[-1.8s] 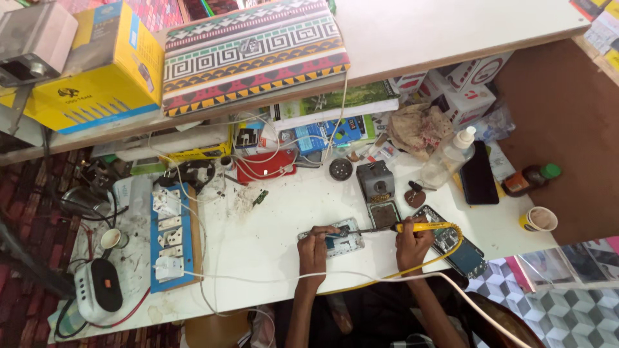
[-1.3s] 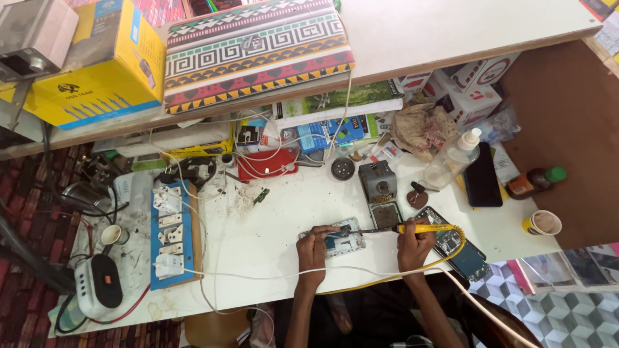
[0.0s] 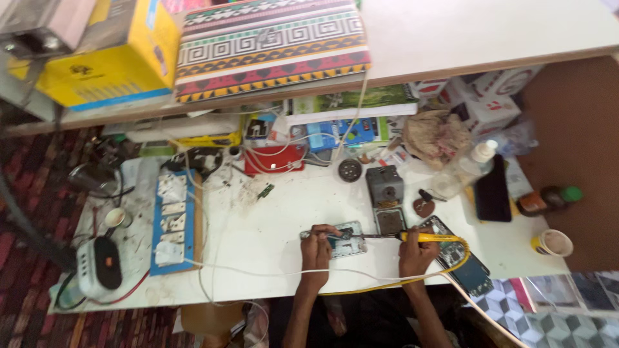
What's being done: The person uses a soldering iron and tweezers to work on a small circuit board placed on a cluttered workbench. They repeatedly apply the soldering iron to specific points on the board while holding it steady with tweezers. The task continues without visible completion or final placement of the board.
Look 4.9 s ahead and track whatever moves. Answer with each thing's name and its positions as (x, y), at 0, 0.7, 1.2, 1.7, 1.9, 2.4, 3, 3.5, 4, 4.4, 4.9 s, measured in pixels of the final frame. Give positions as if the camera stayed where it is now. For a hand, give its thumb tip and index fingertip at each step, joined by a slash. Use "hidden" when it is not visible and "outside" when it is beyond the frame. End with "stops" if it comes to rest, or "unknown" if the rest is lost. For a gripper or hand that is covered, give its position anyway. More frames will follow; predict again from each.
right hand: (413, 225)/(410, 237) (413, 225)/(410, 235) (422, 227)/(416, 238) (417, 223)/(408, 232) (419, 224)/(410, 233) (417, 226)/(411, 235) (417, 222)/(409, 232) (424, 224)/(417, 224) (422, 229)/(414, 225) (419, 227)/(411, 234) (415, 226)/(408, 236)

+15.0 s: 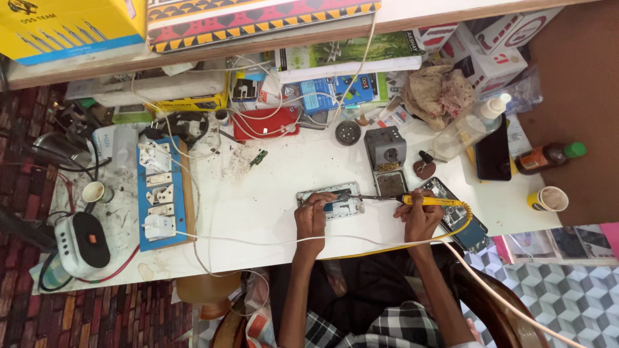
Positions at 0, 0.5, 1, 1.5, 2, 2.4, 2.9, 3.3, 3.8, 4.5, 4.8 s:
left hand: (321, 199)/(332, 202) (321, 198)/(333, 203) (319, 199)/(331, 203) (320, 199)/(331, 202) (319, 198)/(332, 205) (319, 200)/(334, 202) (312, 202)/(324, 197) (315, 200)/(327, 205) (314, 198)/(327, 205) (316, 200)/(329, 206) (308, 198)/(320, 200)
right hand: (417, 189)/(407, 200) (415, 188)/(406, 197) (415, 189)/(403, 197) (414, 188)/(404, 197) (407, 189)/(401, 194) (407, 190)/(401, 196) (404, 191)/(399, 197) (410, 191)/(402, 198) (422, 191)/(412, 200) (415, 190)/(405, 199) (421, 190)/(413, 198)

